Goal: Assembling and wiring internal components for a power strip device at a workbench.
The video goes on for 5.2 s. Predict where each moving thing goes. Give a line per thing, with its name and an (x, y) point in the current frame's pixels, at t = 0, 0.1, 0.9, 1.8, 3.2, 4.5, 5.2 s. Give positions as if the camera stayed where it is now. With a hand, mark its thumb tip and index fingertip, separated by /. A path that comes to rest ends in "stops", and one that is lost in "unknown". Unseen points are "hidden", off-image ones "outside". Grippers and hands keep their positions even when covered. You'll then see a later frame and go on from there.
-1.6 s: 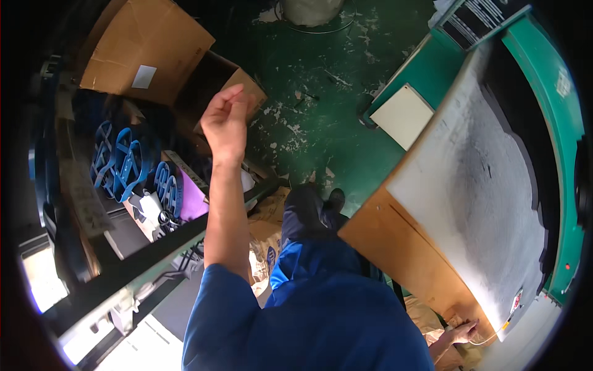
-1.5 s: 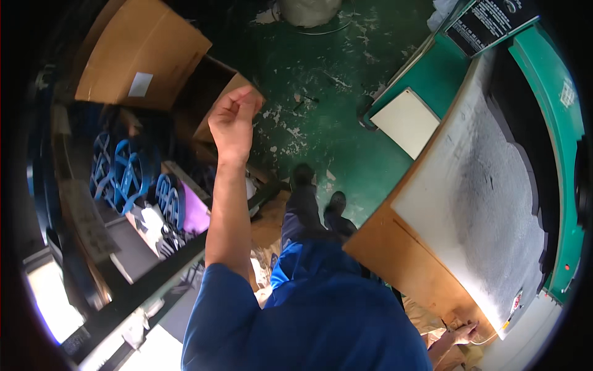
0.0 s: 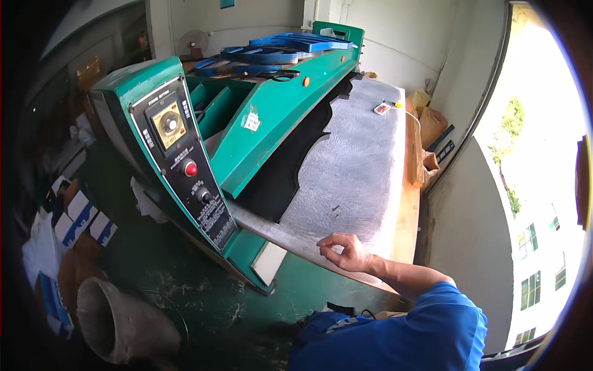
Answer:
left hand: outside outside (143, 362)/(144, 361) (163, 361)/(164, 360) (251, 223)/(228, 215) (378, 197)/(377, 199) (395, 115)/(393, 109)
right hand: (326, 249)/(324, 245) (299, 259)/(297, 254) (226, 338)/(223, 333) (212, 324)/(211, 320) (427, 251)/(430, 250) (415, 153)/(410, 153) (409, 123)/(407, 122)

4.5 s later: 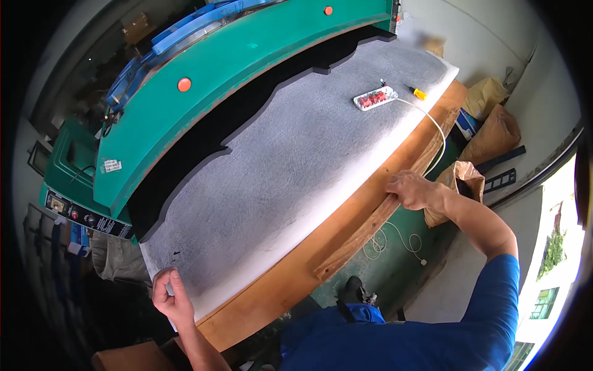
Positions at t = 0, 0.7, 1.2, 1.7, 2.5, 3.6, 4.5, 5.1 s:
flat metal blade: hidden (394, 130) (389, 108) (387, 106) (385, 111) (380, 107) (383, 114) (386, 116)
left hand: (173, 274)/(174, 274) (372, 117)/(369, 106) (377, 106)/(377, 104) (384, 104)/(385, 103) (385, 106)/(386, 99) (382, 108)/(380, 107) stops
right hand: (397, 194)/(389, 191) (408, 136)/(406, 132) (402, 111)/(401, 105) (397, 108)/(397, 105) (395, 112)/(393, 109) (392, 112)/(390, 109) (394, 117)/(394, 114) (395, 115)/(397, 119)

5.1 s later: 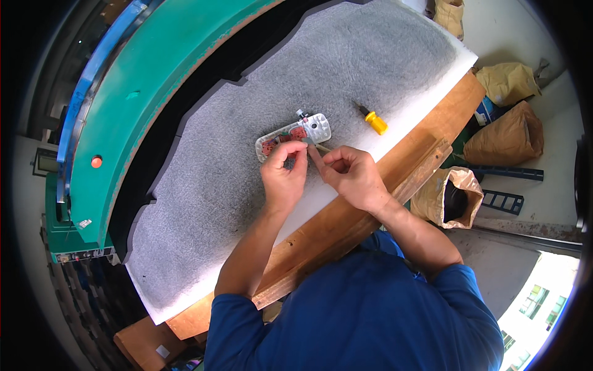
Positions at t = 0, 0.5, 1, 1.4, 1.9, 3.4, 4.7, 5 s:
flat metal blade: (315, 156) (335, 163) (344, 211) stops
left hand: (303, 150)/(303, 145) (302, 149)/(299, 148) (303, 146)/(299, 137) (302, 145)/(301, 140) (304, 147)/(300, 147) (295, 204)/(291, 183) (304, 152)/(301, 148) (304, 146)/(300, 148)
right hand: (320, 167)/(325, 170) (352, 179)/(349, 173) (316, 150)/(315, 141) (313, 152)/(312, 148) (313, 152)/(312, 147) (316, 153)/(315, 149) stops

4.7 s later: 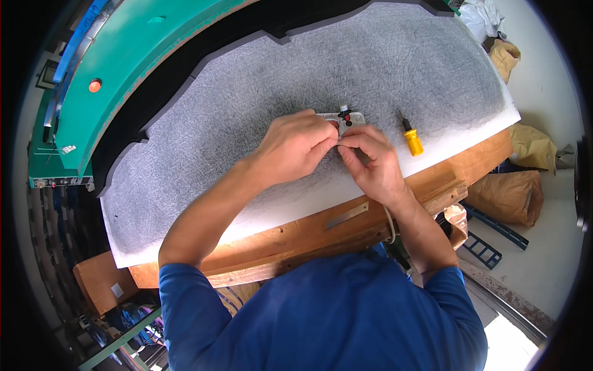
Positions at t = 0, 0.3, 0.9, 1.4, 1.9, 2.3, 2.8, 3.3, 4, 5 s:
left hand: (331, 143)/(330, 138) (334, 138)/(328, 137) (332, 149)/(333, 143) (320, 136)/(318, 135) (328, 140)/(329, 136) (340, 139)/(335, 137) (345, 119)/(348, 110) (346, 126)/(354, 115) (346, 128)/(356, 122) (344, 129)/(354, 111)
right hand: (342, 150)/(344, 144) (342, 151)/(344, 144) (343, 151)/(344, 145) (343, 152)/(345, 147) (344, 152)/(346, 146) (347, 150)/(347, 142) (365, 135)/(369, 131) (369, 151)/(374, 139) (374, 137)/(372, 133) (359, 134)/(359, 130)

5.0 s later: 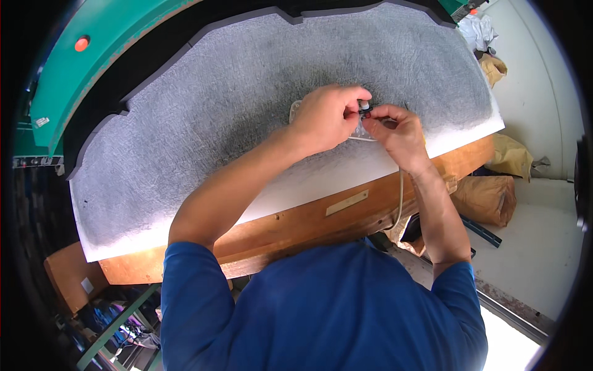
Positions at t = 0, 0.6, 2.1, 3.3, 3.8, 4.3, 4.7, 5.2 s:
open white power strip with red sockets: (345, 128) (345, 128) (345, 128) (345, 122) (346, 124) (344, 135) (337, 139) (337, 146)
left hand: (353, 114)/(366, 97) (353, 119)/(372, 89) (350, 119)/(347, 113) (356, 119)/(350, 115) (355, 123)/(349, 117) (352, 120)/(347, 115) (353, 125)/(351, 122) (350, 127)/(348, 126)
right hand: (367, 121)/(367, 118) (364, 116)/(363, 108) (364, 107)/(360, 112) (367, 111)/(362, 114) (368, 113)/(362, 107) (367, 112)/(363, 106) (368, 125)/(360, 104) (364, 127)/(362, 102)

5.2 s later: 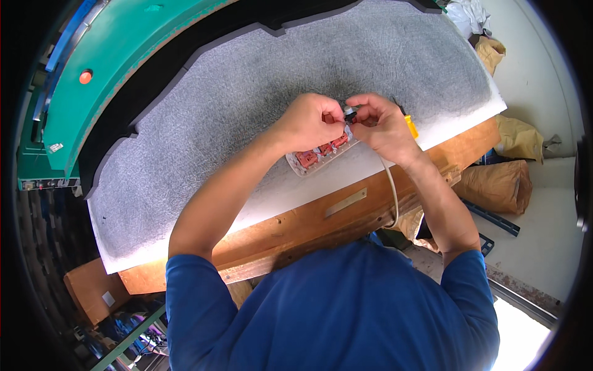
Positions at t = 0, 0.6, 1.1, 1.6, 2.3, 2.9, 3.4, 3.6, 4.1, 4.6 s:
open white power strip with red sockets: (323, 149) (334, 161) (334, 158) (335, 158) (333, 158) (333, 156) (333, 157) (334, 156) stops
left hand: (340, 129)/(338, 128) (337, 140)/(333, 137) (339, 136)/(357, 121) (344, 135)/(345, 131) (340, 130)/(338, 127) (343, 113)/(340, 113) (345, 111)/(341, 112) (345, 111)/(342, 111) (333, 134)/(341, 104) (345, 132)/(350, 101)
right hand: (353, 127)/(349, 103) (352, 136)/(348, 104) (351, 136)/(349, 98) (349, 137)/(350, 95) (351, 139)/(353, 95) (348, 136)/(347, 126) (350, 137)/(345, 130) (351, 136)/(346, 129) (349, 135)/(348, 128) (350, 132)/(350, 124)

